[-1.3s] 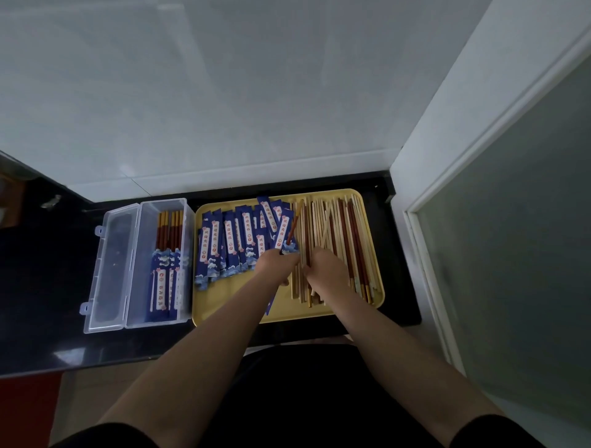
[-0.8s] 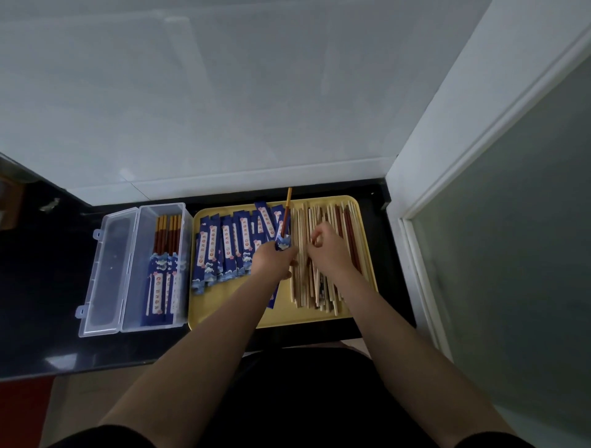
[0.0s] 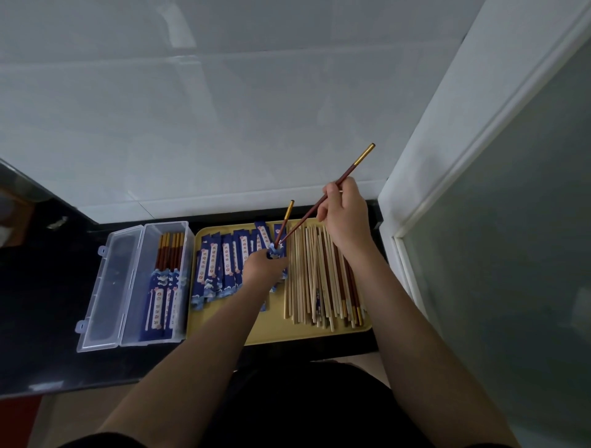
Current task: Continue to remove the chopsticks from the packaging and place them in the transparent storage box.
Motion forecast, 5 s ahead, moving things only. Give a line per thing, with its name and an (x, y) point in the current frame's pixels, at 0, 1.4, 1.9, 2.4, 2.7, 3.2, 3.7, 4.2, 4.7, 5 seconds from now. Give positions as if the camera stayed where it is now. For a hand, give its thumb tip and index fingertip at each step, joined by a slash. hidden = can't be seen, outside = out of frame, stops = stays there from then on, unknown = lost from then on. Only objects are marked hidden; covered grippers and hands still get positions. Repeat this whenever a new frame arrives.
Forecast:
blue paper chopstick sleeve: (270, 275) (180, 286) (145, 300) (157, 310) (152, 312) (145, 305) hidden hidden hidden hidden
red-brown gold-tipped chopstick: (282, 231) (221, 231) (163, 247) hidden hidden hidden hidden hidden hidden hidden
red-brown gold-tipped chopstick: (328, 194) (224, 232) (166, 248) hidden hidden hidden hidden hidden hidden hidden
blue paper chopstick sleeve: hidden hidden hidden (223, 253) (223, 255) (248, 243) (278, 262) (289, 282) (274, 275) (269, 272)
red-brown gold-tipped chopstick: hidden hidden hidden hidden hidden hidden (332, 257) (337, 263) (321, 224) (318, 217)
left hand: (285, 261)/(282, 264) (215, 250)/(209, 257) (155, 275)/(155, 281) (167, 284)/(167, 276) (171, 267)/(168, 270) (220, 257)/(223, 246) (286, 258)/(277, 260) (303, 267)/(294, 272) (287, 264)/(283, 252) (279, 262)/(278, 249)
right hand: (332, 182)/(326, 190) (240, 197)/(247, 194) (201, 257)/(201, 266) (206, 280)/(224, 271) (216, 276)/(222, 277) (258, 259)/(257, 264) (320, 250)/(318, 261) (337, 281)/(339, 282) (316, 239)/(308, 229) (330, 200)/(320, 210)

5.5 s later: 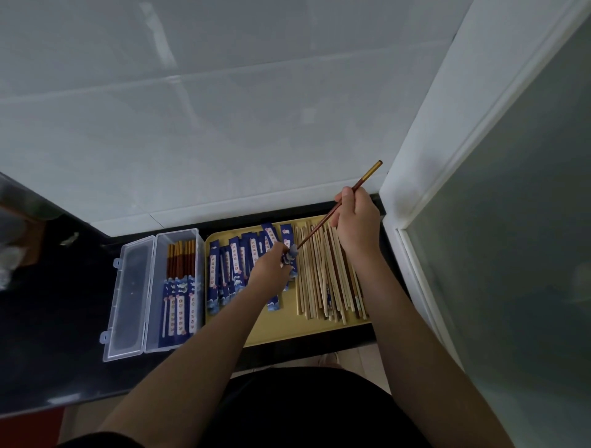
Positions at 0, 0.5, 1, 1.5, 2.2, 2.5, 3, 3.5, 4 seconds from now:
blue paper chopstick sleeve: (280, 274) (307, 283) (314, 287) (315, 287) (306, 288) (301, 284) (295, 285) (292, 280) (286, 277)
red-brown gold-tipped chopstick: (338, 205) (314, 237) (316, 241) (318, 242) (313, 242) (308, 237) (305, 238) (310, 239) (304, 224)
red-brown gold-tipped chopstick: hidden (353, 255) (353, 255) (353, 255) (348, 254) (340, 230) (348, 204) (344, 203) (317, 218)
left hand: (286, 263)/(287, 251) (316, 266)/(308, 254) (322, 269)/(312, 259) (324, 270)/(313, 259) (314, 274)/(309, 261) (308, 268)/(304, 256) (304, 266)/(305, 264) (305, 265)/(308, 262) (303, 250)/(305, 252)
right hand: (349, 188)/(336, 198) (359, 265)/(356, 270) (353, 273)/(354, 272) (354, 274)/(358, 273) (345, 264)/(347, 265) (337, 234)/(329, 231) (346, 195)/(341, 203) (341, 195)/(338, 203) (308, 221)/(309, 227)

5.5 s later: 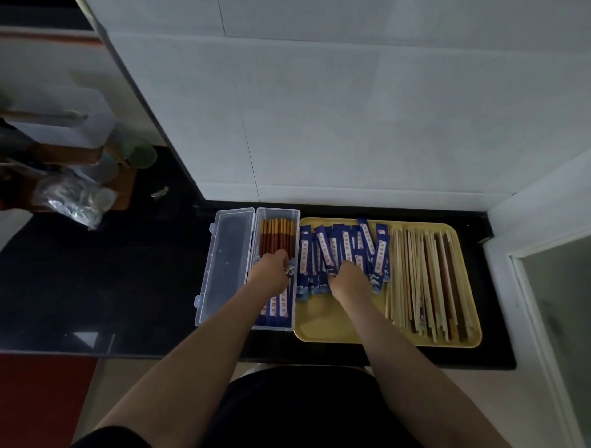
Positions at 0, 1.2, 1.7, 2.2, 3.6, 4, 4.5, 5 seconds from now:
blue paper chopstick sleeve: (325, 250) (384, 288) (383, 297) (388, 287) (387, 297) (406, 314) (405, 320) (402, 321)
plain bamboo chopstick: hidden (422, 278) (441, 261) (479, 230) (408, 247) (388, 261) (399, 269) (398, 269)
left hand: (283, 276)/(287, 263) (401, 272)/(394, 273) (401, 279)/(397, 280) (407, 282)/(398, 285) (410, 264)/(401, 269) (399, 283)/(398, 289) (402, 286)/(401, 289) (404, 286)/(399, 293)
right hand: (334, 274)/(340, 274) (421, 295)/(427, 300) (438, 282)/(432, 263) (480, 224)/(468, 226) (433, 260)/(431, 268) (418, 297)/(429, 298) (433, 286)/(436, 294) (432, 292)/(433, 295)

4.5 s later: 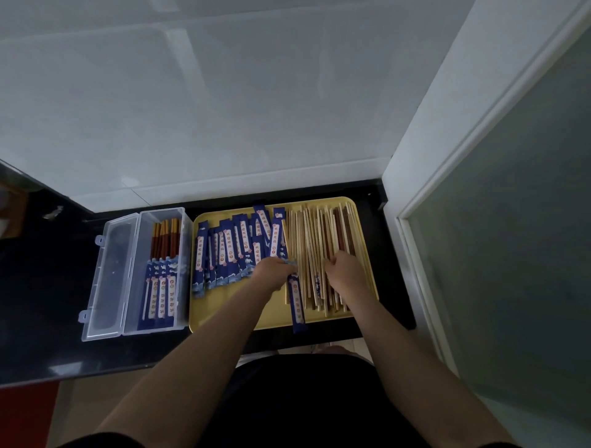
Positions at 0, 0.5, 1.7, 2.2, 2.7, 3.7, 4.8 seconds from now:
blue paper chopstick sleeve: (296, 298) (295, 299) (286, 299) (282, 300) (280, 298) (281, 301) (279, 304)
plain bamboo chopstick: (287, 248) (288, 249) (285, 248) (282, 250) (281, 249) (279, 251) (273, 254)
left hand: (294, 266)/(290, 268) (295, 265)/(291, 272) (288, 262)/(287, 267) (284, 263)/(286, 272) (284, 265)/(282, 269) (284, 268)/(283, 273) (279, 270)/(285, 276)
right hand: (327, 260)/(330, 267) (329, 266)/(331, 268) (308, 265)/(314, 262) (308, 274)/(314, 261) (294, 274)/(298, 273) (303, 278)/(305, 265) (290, 282)/(294, 286)

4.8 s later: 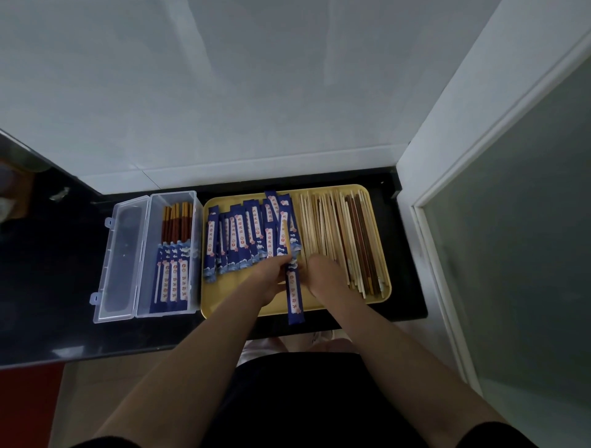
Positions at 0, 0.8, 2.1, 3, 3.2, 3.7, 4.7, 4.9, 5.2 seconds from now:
blue paper chopstick sleeve: (294, 290) (290, 268) (256, 266) (172, 281) (171, 281) (166, 279) stops
plain bamboo chopstick: (287, 240) (301, 214) (286, 207) (175, 227) (171, 226) stops
plain bamboo chopstick: (307, 248) (347, 185) (289, 208) (178, 226) (176, 225) (173, 230) stops
blue paper chopstick sleeve: hidden hidden hidden (254, 219) (254, 219) (242, 223) (281, 263) (282, 267) (288, 268)
bamboo chopstick with blue patterned end: hidden hidden hidden hidden hidden hidden (328, 249) (324, 242) (318, 242)
left hand: (293, 256)/(298, 262) (300, 232)/(303, 236) (278, 220)/(284, 229) (171, 252)/(175, 234) (175, 255)/(175, 236) (242, 229)/(251, 216) (296, 247)/(291, 249) (293, 251)/(291, 250) (310, 249)/(304, 253)
right hand: (302, 269)/(306, 273) (371, 161)/(366, 174) (289, 186)/(286, 203) (240, 246)/(256, 233) (246, 243)/(257, 239) (243, 225)/(250, 230) (332, 257)/(333, 258) (328, 258)/(330, 258) (319, 255)/(319, 254)

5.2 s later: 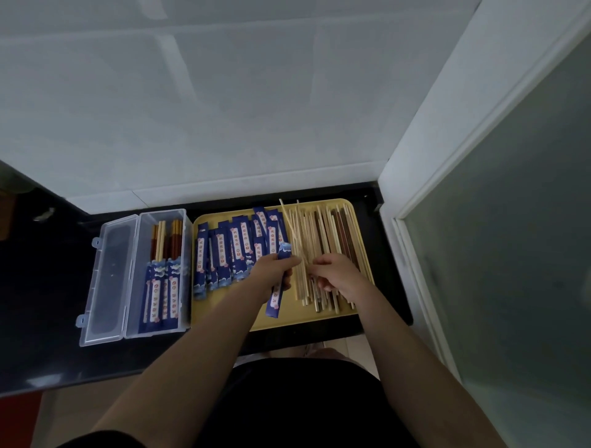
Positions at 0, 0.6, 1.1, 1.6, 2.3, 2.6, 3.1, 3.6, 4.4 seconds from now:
blue paper chopstick sleeve: (279, 282) (285, 281) (284, 277) (276, 270) (285, 269) (288, 264) (291, 275) (286, 290) (292, 291)
bamboo chopstick with blue patterned end: (307, 255) (303, 250) (304, 249) (346, 202) (346, 191) (322, 218) (315, 243) (292, 241) (300, 244)
left hand: (300, 262)/(294, 266) (309, 265)/(302, 269) (308, 267)/(304, 269) (296, 240)/(296, 252) (318, 252)/(302, 256) (317, 234)/(310, 247) (304, 247)/(308, 258) (291, 265)/(289, 271) (300, 266)/(299, 270)
right hand: (309, 268)/(309, 267) (329, 250)/(323, 227) (316, 247)/(297, 226) (336, 209)/(330, 215) (336, 196)/(325, 209) (314, 216)/(309, 228) (340, 210)/(336, 202) (316, 262)/(316, 264) (315, 255)/(317, 257)

